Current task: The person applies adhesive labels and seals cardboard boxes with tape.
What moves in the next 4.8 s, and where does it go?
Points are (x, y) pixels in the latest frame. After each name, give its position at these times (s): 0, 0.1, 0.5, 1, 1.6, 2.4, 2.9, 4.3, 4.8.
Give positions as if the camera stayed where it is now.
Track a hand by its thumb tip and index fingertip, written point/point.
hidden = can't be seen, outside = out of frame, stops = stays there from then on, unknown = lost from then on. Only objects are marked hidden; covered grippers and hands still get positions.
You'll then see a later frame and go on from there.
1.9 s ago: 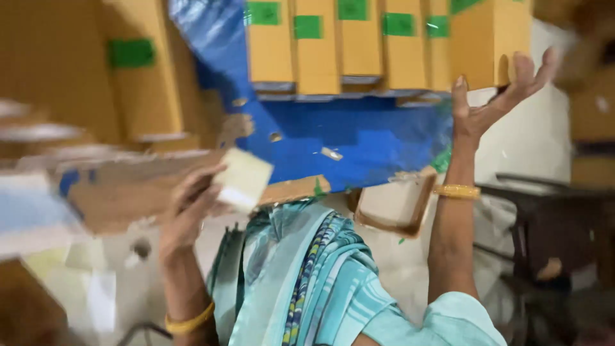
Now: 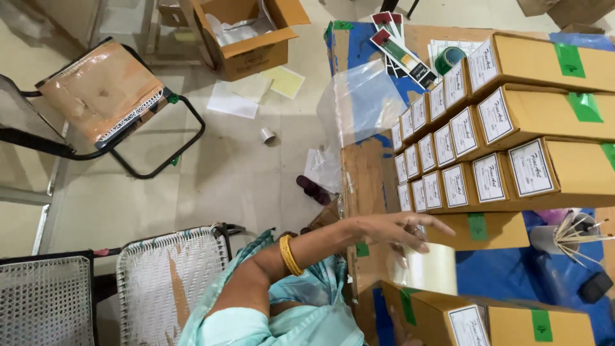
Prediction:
clear tape roll: (426, 270) (436, 276) (487, 320) (530, 343) (518, 344) (496, 307) (485, 298) (508, 308) (603, 316)
small metal blade: (408, 322) (408, 322) (408, 322) hidden hidden hidden (421, 313) (458, 313) outside
labelled brown box with green tape: hidden hidden (439, 275) (439, 275) (450, 271) (479, 275) stops
left hand: (427, 252)/(451, 233) (435, 258)/(462, 240) (493, 294)/(542, 280) (520, 286)/(520, 282) (509, 249)/(503, 243) (534, 287)/(542, 268) (475, 310)/(493, 301) (504, 308)/(518, 326) (599, 287)/(614, 293)

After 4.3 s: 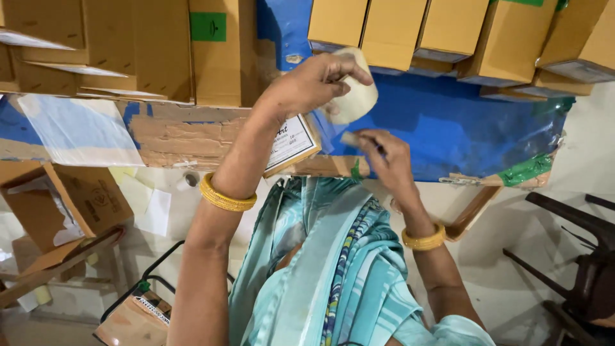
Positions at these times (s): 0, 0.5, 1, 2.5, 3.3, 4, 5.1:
clear tape roll: (350, 88) (328, 33) (321, 32) (302, 143) (259, 191) (421, 189) (399, 141)
small metal blade: (352, 140) (365, 146) (365, 146) (365, 146) hidden hidden hidden
labelled brown box with green tape: (291, 142) (282, 148) (278, 168) outside stops
labelled brown box with green tape: (221, 50) (221, 50) (221, 50) (273, 33) (368, 138) (347, 171) (335, 137)
left hand: (349, 93)/(371, 83) (288, 26)/(294, 11) (276, 24)/(283, 9) (287, 137)/(266, 103) (229, 200)/(208, 135) (350, 197)/(361, 118) (294, 121)/(293, 128)
right hand: (364, 143)/(360, 136) (281, 171)/(283, 101) (268, 197)/(270, 124) (305, 115)/(288, 109) (384, 150)/(424, 80) (446, 168)/(464, 137) (410, 145)/(414, 119)

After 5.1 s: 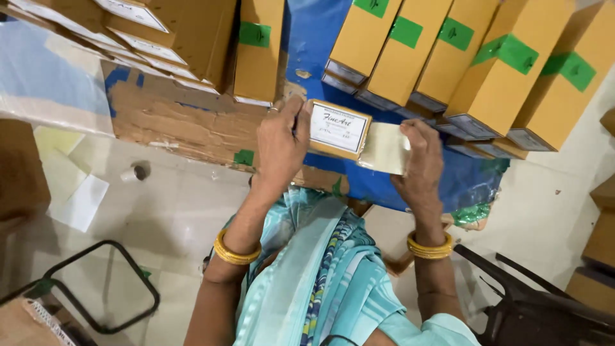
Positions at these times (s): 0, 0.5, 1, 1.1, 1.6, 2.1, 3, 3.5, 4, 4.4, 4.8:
clear tape roll: (386, 148) (374, 135) (382, 123) (378, 118) (370, 108) (386, 99) (384, 101) (408, 75) (391, 35) (383, 47) (372, 39)
small metal blade: hidden hidden hidden hidden (378, 137) (408, 141) (387, 104) (381, 135) (399, 150) stops
labelled brown box with green tape: (337, 129) (320, 127) (334, 126) (334, 126) (334, 126) (334, 126) (334, 126) (334, 126) (328, 116) (322, 137) (368, 138)
left hand: (308, 105)/(303, 112) (299, 106)/(296, 104) (383, 130)/(385, 104) (369, 132)/(380, 104) (381, 113)/(375, 85) (385, 103)/(397, 74) (388, 87)/(386, 103) (387, 66)/(404, 76) (357, 13)/(372, 5) (349, 18)/(360, 16) (338, 39)/(354, 28)
right hand: (392, 156)/(405, 128) (376, 139)/(392, 110) (378, 148)/(373, 137) (378, 144)/(372, 135) (379, 144)/(381, 136) (409, 147)/(404, 142) (379, 114)/(379, 99) (382, 144)/(380, 133) (340, 143)/(343, 100) (306, 163)/(319, 104) (344, 168)/(361, 120)

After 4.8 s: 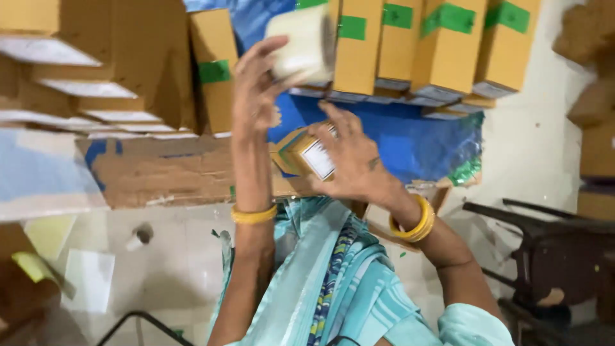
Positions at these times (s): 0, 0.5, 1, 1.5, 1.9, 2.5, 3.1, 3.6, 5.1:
clear tape roll: (302, 45) (267, 137) (264, 176) (294, 185) (244, 184) (379, 186) (363, 165) (353, 145) (309, 129)
small metal blade: (365, 143) (365, 143) (365, 143) (365, 143) hidden hidden hidden hidden (362, 128)
labelled brown box with green tape: (306, 157) (453, 29) (401, 35) stops
labelled brown box with green tape: (214, 72) (214, 72) (214, 72) (270, 84) (323, 150) (310, 173) (310, 173) (288, 154) (266, 156)
left hand: (267, 56)/(281, 40) (238, 149)/(250, 142) (248, 172)/(222, 147) (284, 182)/(272, 129) (221, 201)/(200, 138) (310, 208)/(327, 122) (259, 159)/(256, 162) (254, 141)/(252, 152) (313, 139)/(313, 121)
right hand: (315, 176)/(316, 126) (408, 63)/(446, 52) (261, 130)/(245, 112) (295, 138)/(300, 107) (331, 171)/(332, 112) (381, 158)/(387, 129) (382, 169)/(404, 147) (365, 148)/(351, 124) (367, 132)/(367, 128)

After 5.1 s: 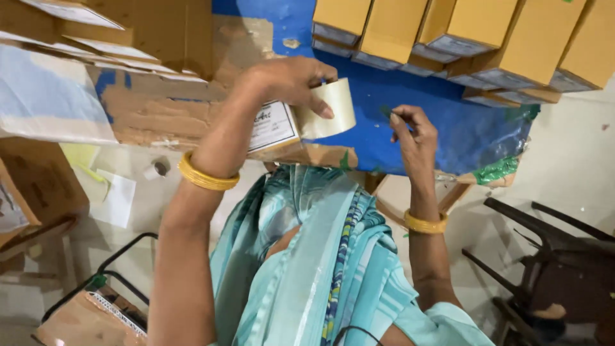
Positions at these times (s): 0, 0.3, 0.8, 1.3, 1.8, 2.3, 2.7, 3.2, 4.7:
clear tape roll: (327, 109) (328, 110) (330, 106) (331, 32) (287, 19) (265, 59) (243, 173) (255, 188) (397, 192)
small metal blade: (387, 112) (330, 126) (316, 136) (366, 131) (366, 131) (366, 131) (366, 131) hidden hidden
labelled brown box with green tape: (274, 130) (274, 130) (274, 130) (274, 130) (274, 130) (288, 159) outside (428, 37) (428, 37)
left hand: (330, 121)/(332, 99) (332, 108)/(353, 78) (333, 96)/(349, 92) (304, 28)/(321, 11) (252, 7)/outside (233, 64)/(236, 45) (202, 188)/(204, 166) (236, 192)/(230, 150) (342, 188)/(346, 135)
right hand: (392, 118)/(393, 113) (344, 133)/(343, 121) (326, 141)/(323, 131) (315, 132)/(309, 99) (268, 198)/(293, 108) (306, 173)/(287, 120) (412, 86)/(457, 49) (164, 17)/outside (417, 219)/(443, 154)

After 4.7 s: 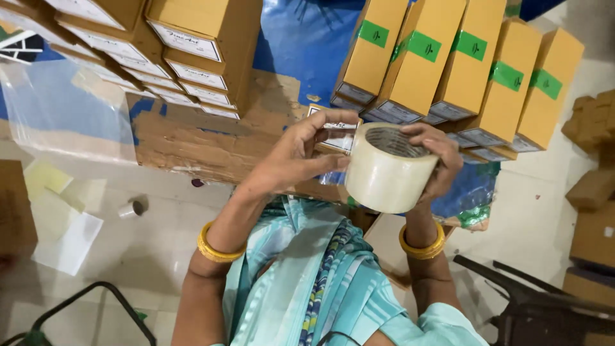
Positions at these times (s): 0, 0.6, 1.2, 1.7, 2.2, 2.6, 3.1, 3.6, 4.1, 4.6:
clear tape roll: (389, 168) (387, 143) (358, 146) (342, 132) (338, 129) (340, 127) (333, 119) (337, 107) (333, 41) (343, 48)
small metal blade: hidden hidden hidden hidden (357, 151) (376, 152) (326, 113) (338, 153) (350, 154) (350, 154)
labelled brown box with green tape: (332, 130) (316, 118) (318, 126) (307, 123) (307, 123) (307, 123) (307, 123) (307, 123) (282, 128) (280, 148)
left hand: (346, 163)/(354, 119) (296, 102)/(292, 100) (291, 105)/(293, 112) (346, 98)/(334, 82) (339, 137)/(335, 121) (338, 129)/(356, 108) (338, 110)/(342, 120) (335, 104)/(348, 103) (301, 28)/(312, 17) (312, 43)/(322, 29)
right hand: (405, 188)/(424, 140) (393, 154)/(404, 128) (360, 154)/(368, 129) (347, 143)/(360, 106) (363, 154)/(364, 145) (377, 157)/(378, 151) (333, 121)/(335, 109) (340, 157)/(340, 149) (277, 142)/(293, 95) (266, 178)/(276, 119)

